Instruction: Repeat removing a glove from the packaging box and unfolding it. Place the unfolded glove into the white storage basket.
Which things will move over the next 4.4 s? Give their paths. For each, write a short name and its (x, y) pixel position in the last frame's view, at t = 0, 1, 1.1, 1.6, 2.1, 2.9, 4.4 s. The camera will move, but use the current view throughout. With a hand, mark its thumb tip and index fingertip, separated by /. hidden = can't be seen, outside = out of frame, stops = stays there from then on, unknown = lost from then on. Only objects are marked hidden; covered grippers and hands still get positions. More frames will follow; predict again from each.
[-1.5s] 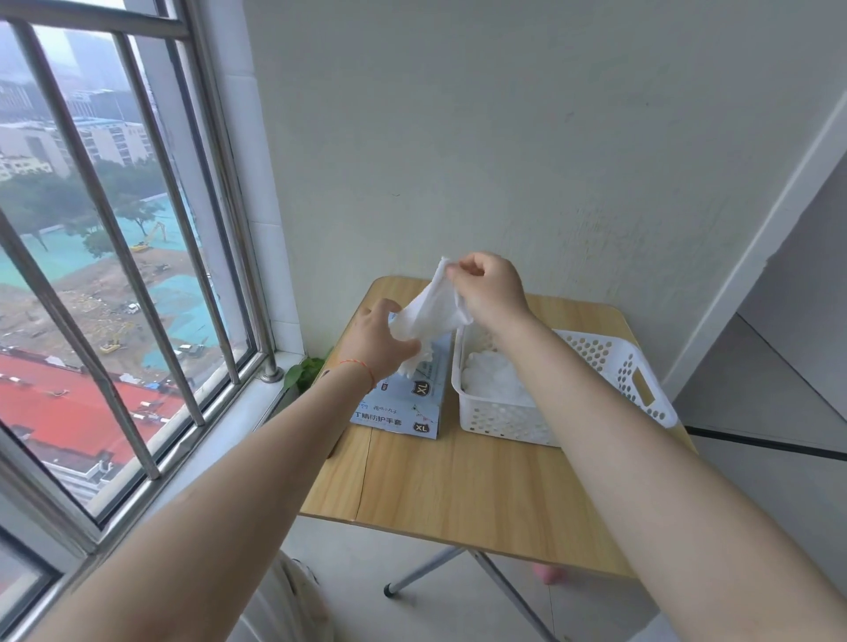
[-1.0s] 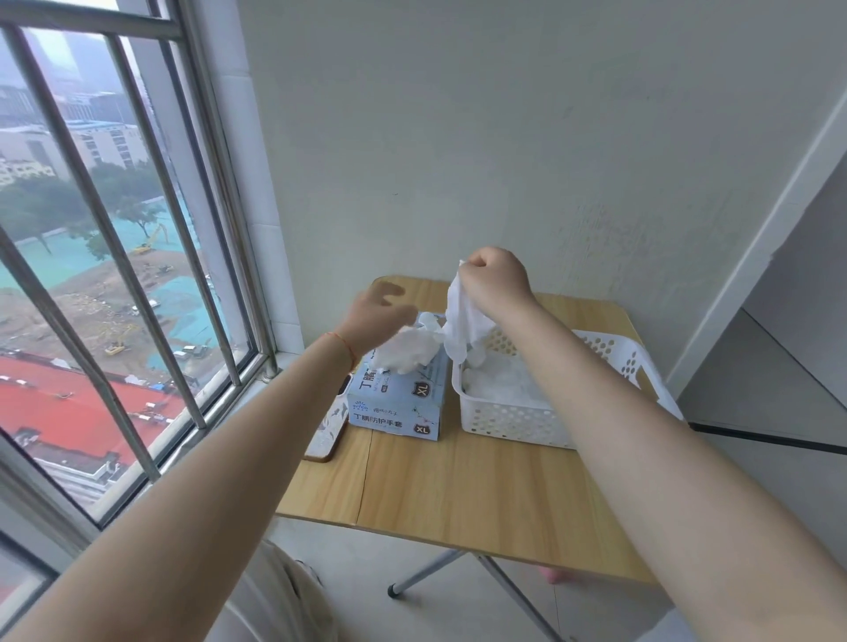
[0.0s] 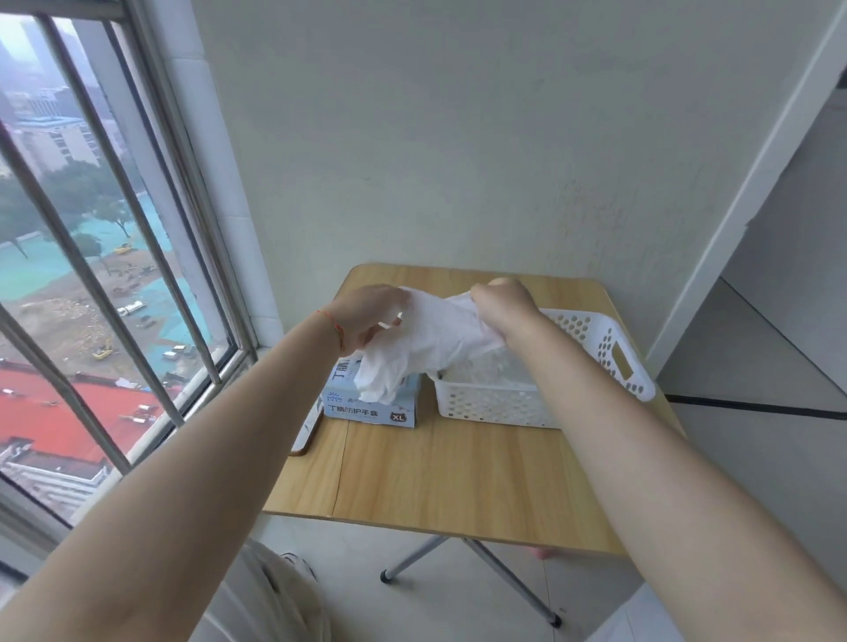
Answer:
white disposable glove: (426, 338) (460, 323) (461, 325) (475, 327) (532, 356) (491, 363) (491, 363)
white disposable glove: (377, 337) (377, 337) (377, 337) (377, 337) (377, 337) (377, 337) (393, 292)
left hand: (407, 309)/(414, 309) (452, 298)/(465, 286) (447, 320)/(455, 323) (457, 315)/(452, 321) (492, 329)/(505, 311) (455, 310)/(465, 305) (389, 267)/(400, 292)
right hand: (480, 295)/(486, 301) (472, 247)/(493, 255) (485, 254)/(504, 259) (518, 312)/(522, 309) (578, 336)/(587, 321) (525, 315)/(521, 312) (429, 242)/(421, 250)

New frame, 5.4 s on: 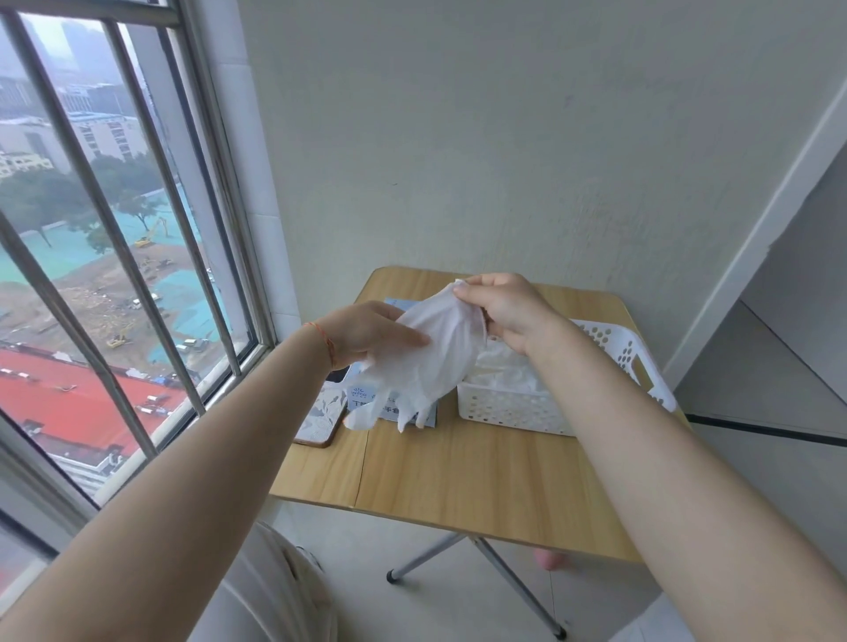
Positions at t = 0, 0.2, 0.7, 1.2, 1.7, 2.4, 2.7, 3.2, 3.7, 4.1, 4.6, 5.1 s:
white disposable glove: (426, 355) (444, 349) (481, 344) (543, 368) (557, 371) (548, 367) stops
white disposable glove: hidden hidden hidden hidden hidden hidden hidden hidden (399, 351) (401, 347) (409, 333) (411, 314)
left hand: (431, 345)/(426, 349) (426, 349)/(403, 365) (460, 303)/(446, 320) (528, 336)/(518, 338) (551, 373)/(530, 339) (529, 360)/(514, 327) (415, 311)/(418, 313) (387, 330)/(393, 338) (417, 370)/(383, 321) (419, 376)/(384, 331) (438, 374)/(384, 307) (437, 372)/(378, 307)
right hand: (452, 289)/(451, 292) (462, 273)/(466, 285) (535, 316)/(534, 322) (613, 335)/(603, 344) (612, 359)/(608, 318) (586, 332)/(579, 313) (470, 308)/(471, 317) (398, 345)/(400, 352) (409, 330)/(417, 337) (413, 321)/(417, 326) (424, 301)/(425, 304) (435, 272)/(434, 272)

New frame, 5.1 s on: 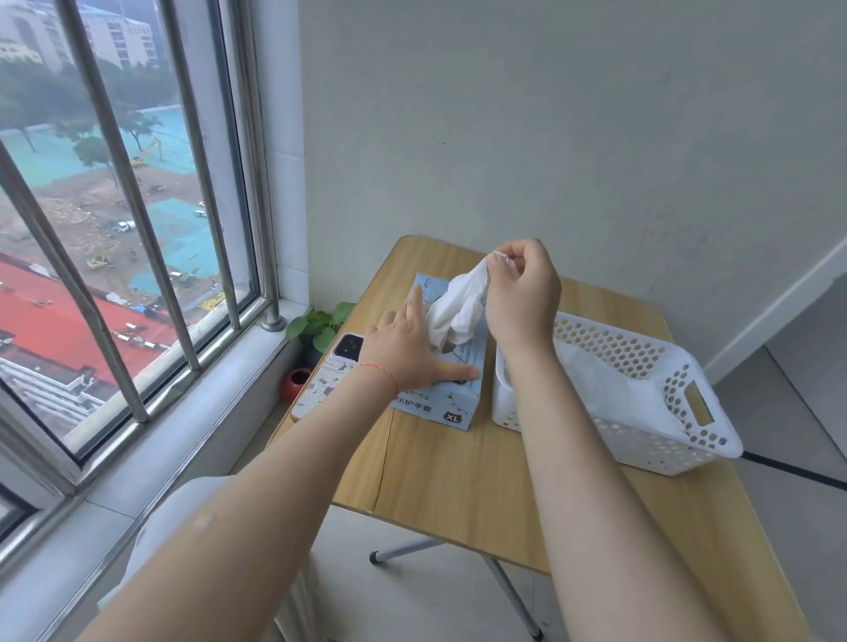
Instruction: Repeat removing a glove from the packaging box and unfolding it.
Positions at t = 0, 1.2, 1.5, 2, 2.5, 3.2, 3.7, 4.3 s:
white disposable glove: (462, 302) (419, 314) (418, 295) (464, 279) (453, 271) (482, 272) (500, 241) (533, 241)
white disposable glove: hidden hidden hidden hidden hidden (470, 328) (470, 328) (458, 315)
left hand: (479, 371)/(416, 285) (392, 306)/(406, 303) (405, 280)/(417, 273) (458, 274)/(452, 286) (453, 323)/(430, 317) (457, 313)/(438, 320) (449, 334)/(441, 303) (433, 330)/(428, 317)
right hand: (499, 257)/(498, 258) (472, 315)/(457, 297) (469, 349)/(451, 341) (445, 299)/(457, 268) (465, 266)/(472, 281) (487, 244)/(489, 243) (516, 224)/(512, 222) (574, 210)/(569, 207)

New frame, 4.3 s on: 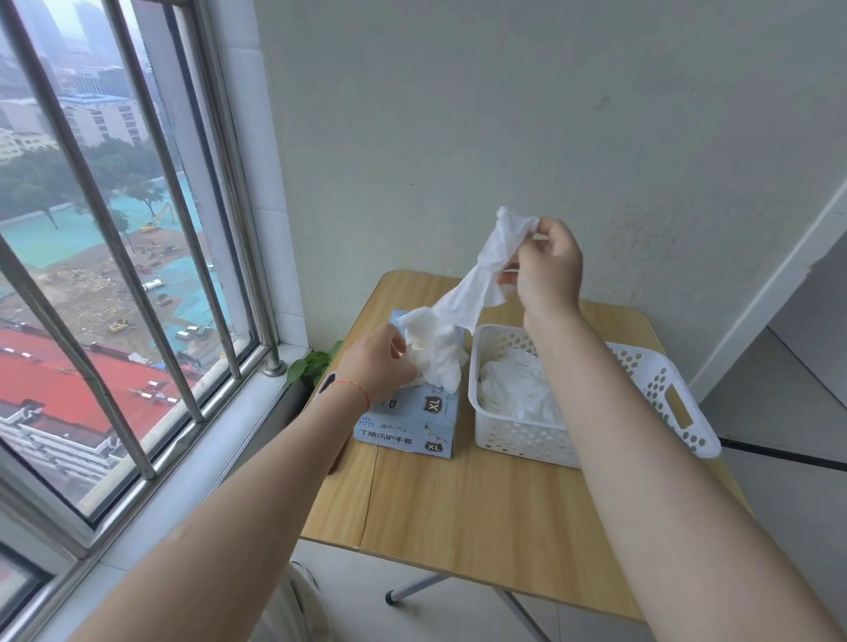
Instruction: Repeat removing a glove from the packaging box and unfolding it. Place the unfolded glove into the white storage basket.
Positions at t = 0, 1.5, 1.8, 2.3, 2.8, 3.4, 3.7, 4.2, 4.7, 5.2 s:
white disposable glove: (487, 269) (493, 395) (510, 404) (483, 366) (534, 387) (568, 386) (577, 398) (589, 399) stops
white disposable glove: (433, 344) (411, 332) (411, 332) (411, 332) (411, 332) (411, 332) (411, 332) (411, 332) (429, 339) (429, 332)
left hand: (409, 361)/(404, 350) (467, 236)/(463, 276) (493, 321)/(506, 320) (445, 357)/(463, 352) (522, 342)/(509, 348) (527, 357)/(533, 341) (562, 357)/(567, 341) (571, 397)/(550, 356) (404, 337)/(413, 327) (398, 308)/(396, 309)
right hand: (520, 236)/(515, 234) (459, 286)/(468, 308) (485, 264)/(506, 277) (513, 275)/(532, 286) (588, 350)/(583, 356) (647, 378)/(648, 342) (647, 387)/(639, 356) (640, 376)/(624, 351) (428, 329)/(448, 317) (446, 295)/(443, 304)

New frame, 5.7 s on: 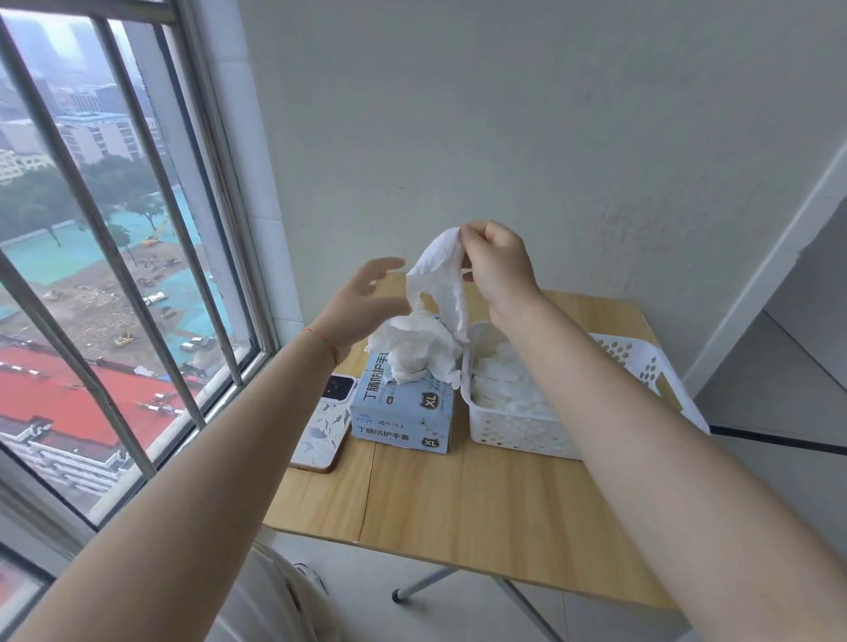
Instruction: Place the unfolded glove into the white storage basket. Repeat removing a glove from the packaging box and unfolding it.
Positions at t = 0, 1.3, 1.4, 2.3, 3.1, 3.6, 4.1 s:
white disposable glove: (441, 275) (485, 329) (486, 328) (565, 373) (567, 382) (597, 393) (595, 395)
left hand: (410, 304)/(405, 266) (456, 352)/(453, 365) (454, 335)/(466, 348) (544, 351)/(521, 350) (497, 351)/(484, 360) (572, 372)/(552, 365) (540, 421)/(539, 376)
right hand: (465, 231)/(454, 245) (520, 275)/(531, 275) (530, 279)/(538, 278) (636, 360)/(630, 367) (657, 382)/(632, 369) (657, 383)/(634, 364) (654, 386)/(637, 390)

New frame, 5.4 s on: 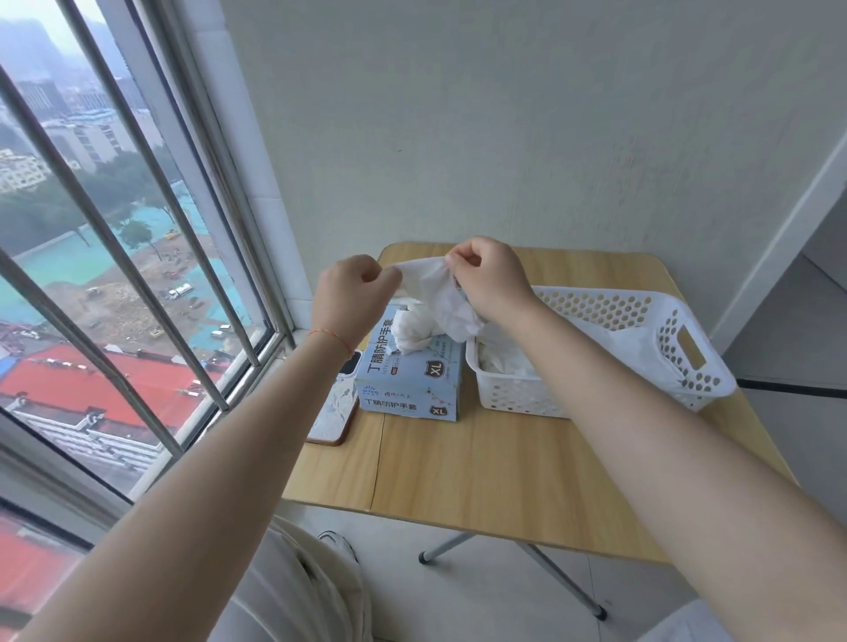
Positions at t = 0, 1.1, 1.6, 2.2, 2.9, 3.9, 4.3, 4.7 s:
white disposable glove: (438, 294) (427, 323) (433, 292) (443, 302) (468, 283) (499, 335) (574, 336) (588, 343)
left hand: (387, 273)/(378, 290) (401, 264)/(408, 290) (374, 318)/(367, 334) (428, 263)/(421, 271) (454, 267)/(448, 277) (473, 302)/(470, 310) (525, 309)/(517, 319) (512, 305)/(509, 306)
right hand: (452, 254)/(448, 260) (398, 282)/(416, 294) (457, 227)/(455, 239) (429, 273)/(456, 275) (501, 225)/(524, 217) (536, 292)/(539, 295) (635, 306)/(630, 309) (663, 329)/(648, 313)

